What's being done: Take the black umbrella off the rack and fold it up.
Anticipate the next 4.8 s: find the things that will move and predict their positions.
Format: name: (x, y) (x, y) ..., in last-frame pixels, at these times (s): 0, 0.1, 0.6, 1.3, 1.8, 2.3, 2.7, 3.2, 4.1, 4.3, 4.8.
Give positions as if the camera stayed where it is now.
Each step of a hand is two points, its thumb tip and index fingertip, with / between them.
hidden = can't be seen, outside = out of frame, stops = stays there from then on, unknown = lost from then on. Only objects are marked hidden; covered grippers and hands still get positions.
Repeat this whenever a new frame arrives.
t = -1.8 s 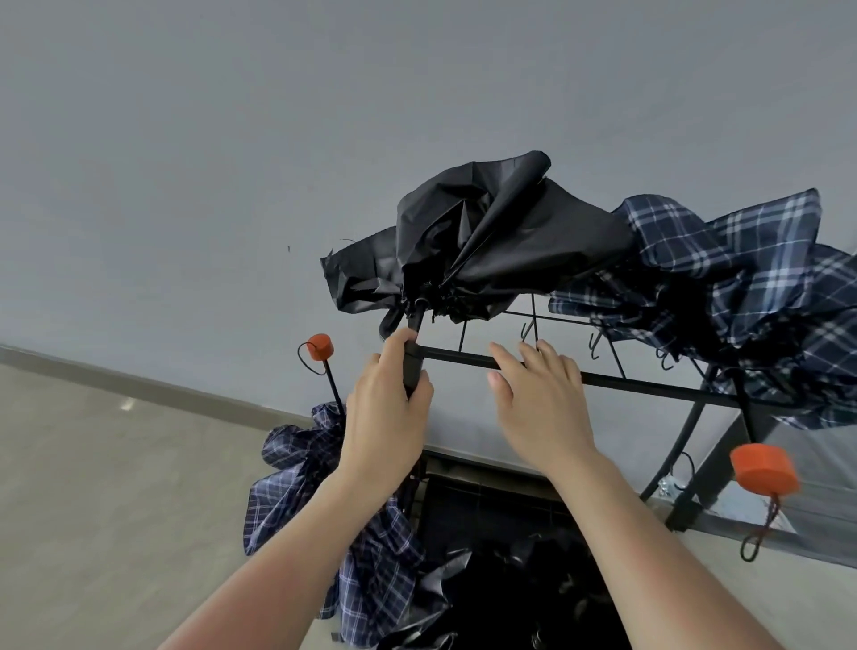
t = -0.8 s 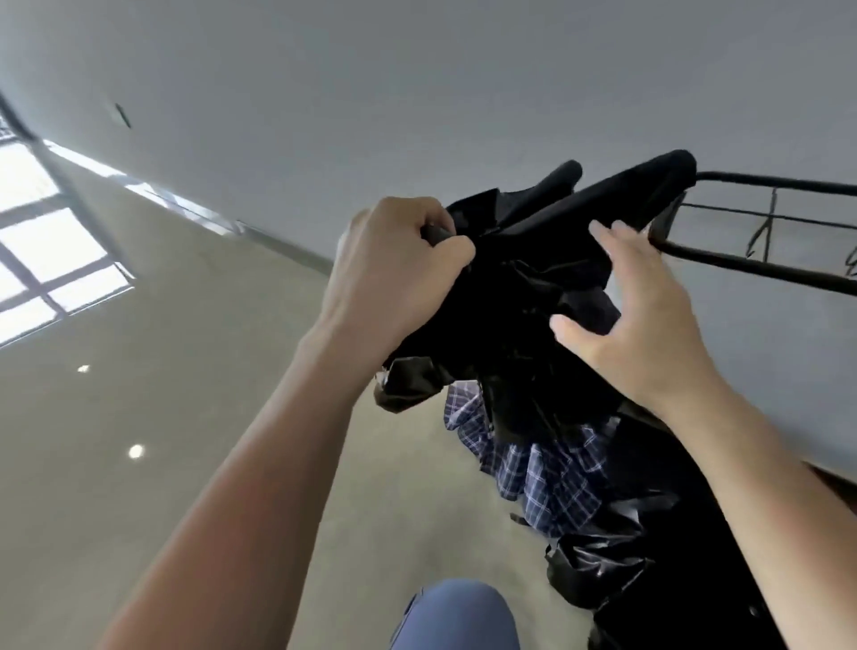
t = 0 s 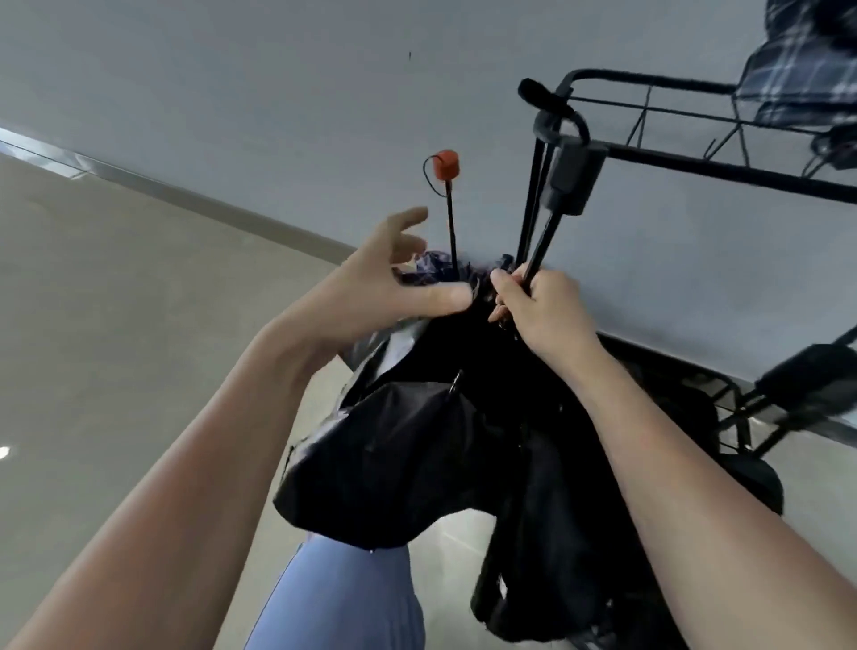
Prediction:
black folding umbrella: (475, 422) (491, 424) (518, 418) (523, 418) (533, 424) (549, 424) (538, 431) (562, 413) (569, 355) (565, 340) (564, 330)
left hand: (470, 296)/(432, 216) (456, 411)/(419, 287) (510, 367)/(488, 341) (494, 341)/(484, 334) (501, 343)/(497, 330) (517, 339)/(521, 311) (552, 355)/(561, 318) (619, 214)/(616, 230) (622, 180)/(625, 191) (613, 177)/(625, 183) (623, 160)/(635, 172)
right hand: (498, 270)/(497, 306) (514, 266)/(511, 308) (455, 271)/(479, 312) (481, 233)/(478, 254) (498, 265)/(493, 246) (527, 338)/(561, 286) (528, 319)/(540, 307) (563, 309)/(579, 307) (576, 252)/(580, 254) (576, 235)/(581, 239) (578, 225)/(579, 230)

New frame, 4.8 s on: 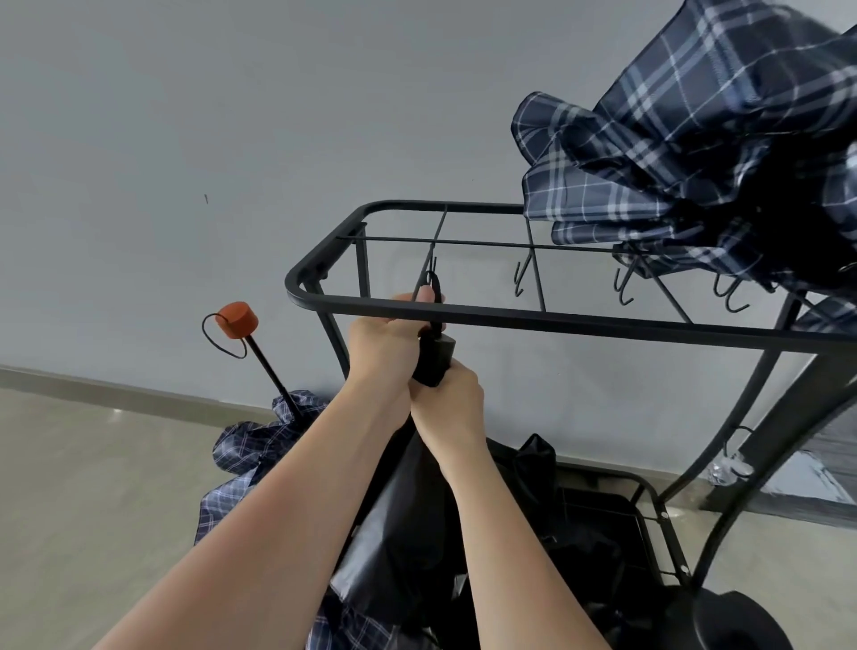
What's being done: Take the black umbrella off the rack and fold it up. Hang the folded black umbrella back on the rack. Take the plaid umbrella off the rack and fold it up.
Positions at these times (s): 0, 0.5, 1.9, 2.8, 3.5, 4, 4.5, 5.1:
black folding umbrella: (415, 516) (411, 521) (433, 498) stops
navy plaid umbrella with orange handle: (730, 168) (730, 168) (730, 168) outside outside outside outside outside
left hand: (428, 295)/(443, 308) (423, 327)/(435, 335) (419, 390)/(431, 419) (643, 207)/(659, 205) outside outside outside outside
right hand: (404, 372)/(410, 374) (399, 391)/(406, 393) (468, 356)/(467, 410) outside outside/(187, 44) outside/(40, 292) outside outside

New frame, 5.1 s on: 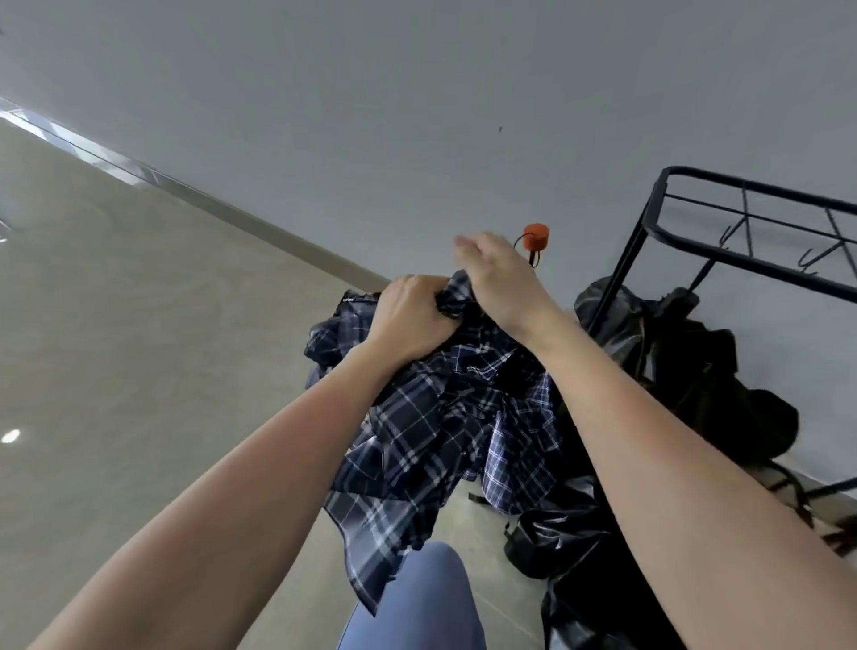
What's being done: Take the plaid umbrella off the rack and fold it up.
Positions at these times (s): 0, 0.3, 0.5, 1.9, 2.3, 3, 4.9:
navy plaid umbrella with orange handle: (408, 409) (433, 415) (457, 439) (756, 537) (754, 482) (761, 466) (724, 444)
left hand: (455, 310)/(434, 320) (466, 310)/(449, 316) (470, 327)/(455, 325) (744, 424)/(727, 410) (738, 390)/(719, 385) (749, 386)/(728, 380) (700, 433)/(718, 400)
right hand: (457, 232)/(454, 251) (492, 234)/(471, 260) (506, 232)/(497, 274) (809, 353)/(802, 350) (804, 291)/(813, 289) (824, 267)/(814, 289) (716, 408)/(747, 393)

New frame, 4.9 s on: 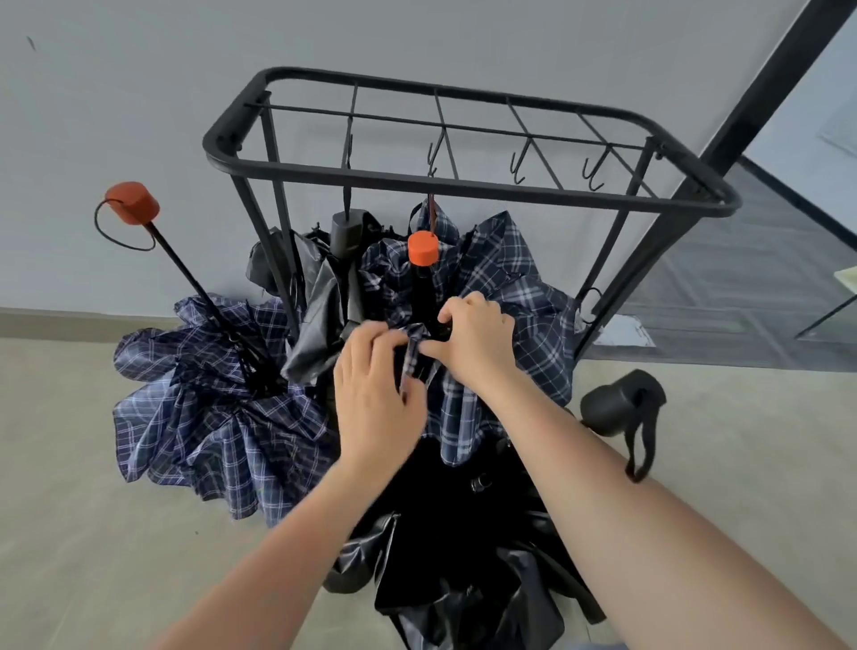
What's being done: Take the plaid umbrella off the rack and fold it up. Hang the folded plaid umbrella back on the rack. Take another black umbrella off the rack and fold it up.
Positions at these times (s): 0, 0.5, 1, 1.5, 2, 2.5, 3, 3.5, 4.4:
black folding umbrella: (462, 550) (442, 592) (417, 647) outside outside outside outside outside outside
right hand: (414, 338)/(438, 310) (373, 379)/(394, 345) (413, 352)/(432, 320) (315, 371)/(358, 393) (184, 330)/(214, 355) (186, 292)/(237, 318) (63, 400)/(99, 429) outside/(78, 456) (66, 359)/(97, 408)

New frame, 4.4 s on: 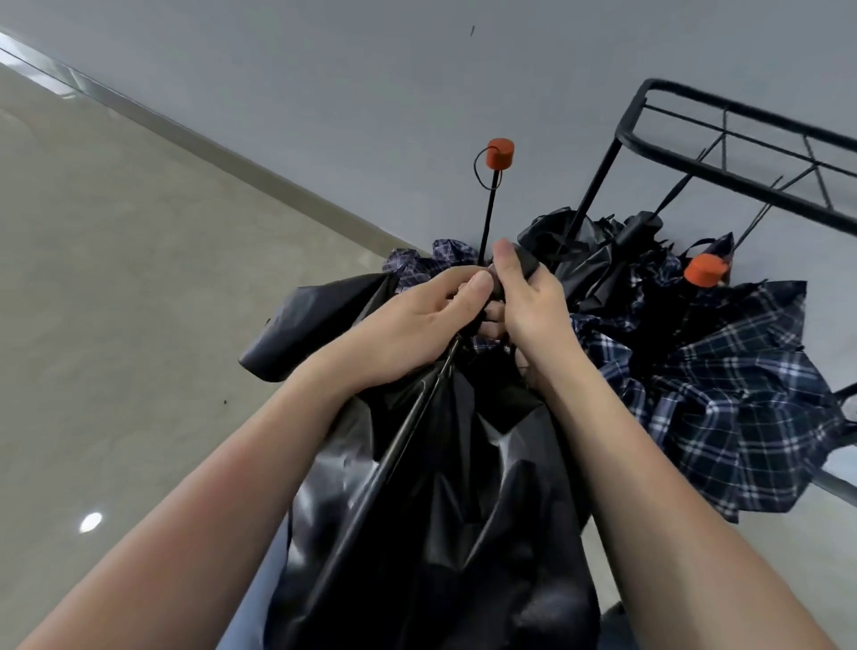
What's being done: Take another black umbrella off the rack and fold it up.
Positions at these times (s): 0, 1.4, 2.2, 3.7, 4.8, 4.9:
black folding umbrella: (435, 469) (452, 407) (487, 325) (731, 449) (719, 381) (711, 387)
left hand: (489, 270)/(506, 282) (455, 372)/(455, 367) (525, 230)/(516, 254) (756, 391)/(758, 384) (717, 343)/(713, 329) (702, 346)/(701, 314)
right hand: (496, 236)/(483, 274) (445, 291)/(454, 320) (548, 156)/(522, 212) (848, 322)/(843, 304) outside/(841, 254) outside/(819, 278)

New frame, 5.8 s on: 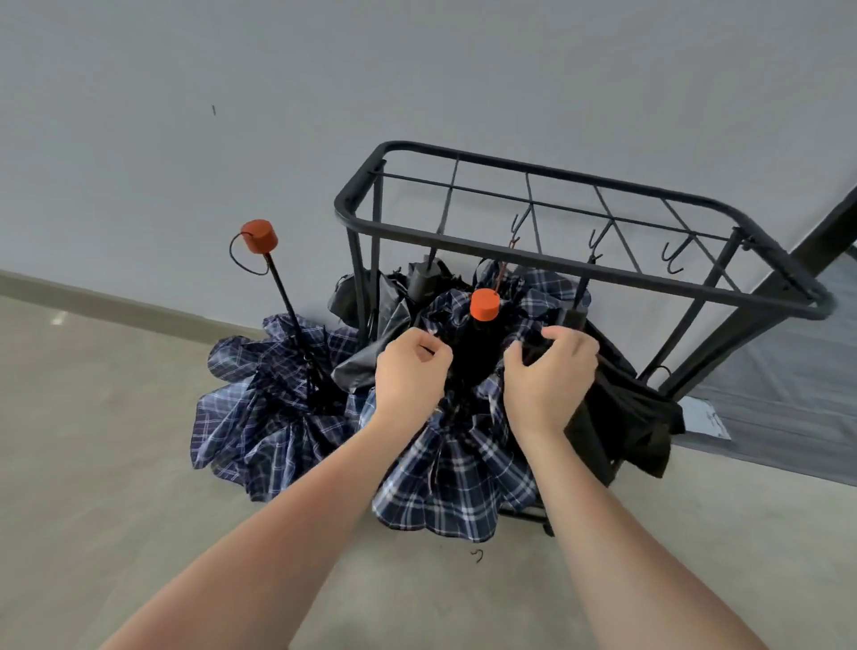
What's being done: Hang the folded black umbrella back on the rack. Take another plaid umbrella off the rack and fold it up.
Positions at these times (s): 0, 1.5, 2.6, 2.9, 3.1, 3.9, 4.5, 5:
purple-blue plaid umbrella with orange handle: (281, 409) (188, 508) (164, 508) (238, 480) (243, 498) (278, 527) (242, 486) (232, 490)
left hand: (441, 347)/(442, 354) (121, 115)/(138, 152) (174, 209)/(204, 246) (34, 266)/(62, 265) (121, 468)/(76, 334) (208, 433)/(199, 394) (200, 403)/(183, 379) (170, 382)/(163, 376)
right hand: (518, 344)/(546, 334) (216, 429)/(253, 384) (125, 350)/(174, 341) (205, 361)/(220, 358) (209, 368)/(225, 351) (165, 406)/(193, 424) (168, 484)/(175, 428) (191, 458)/(211, 413)

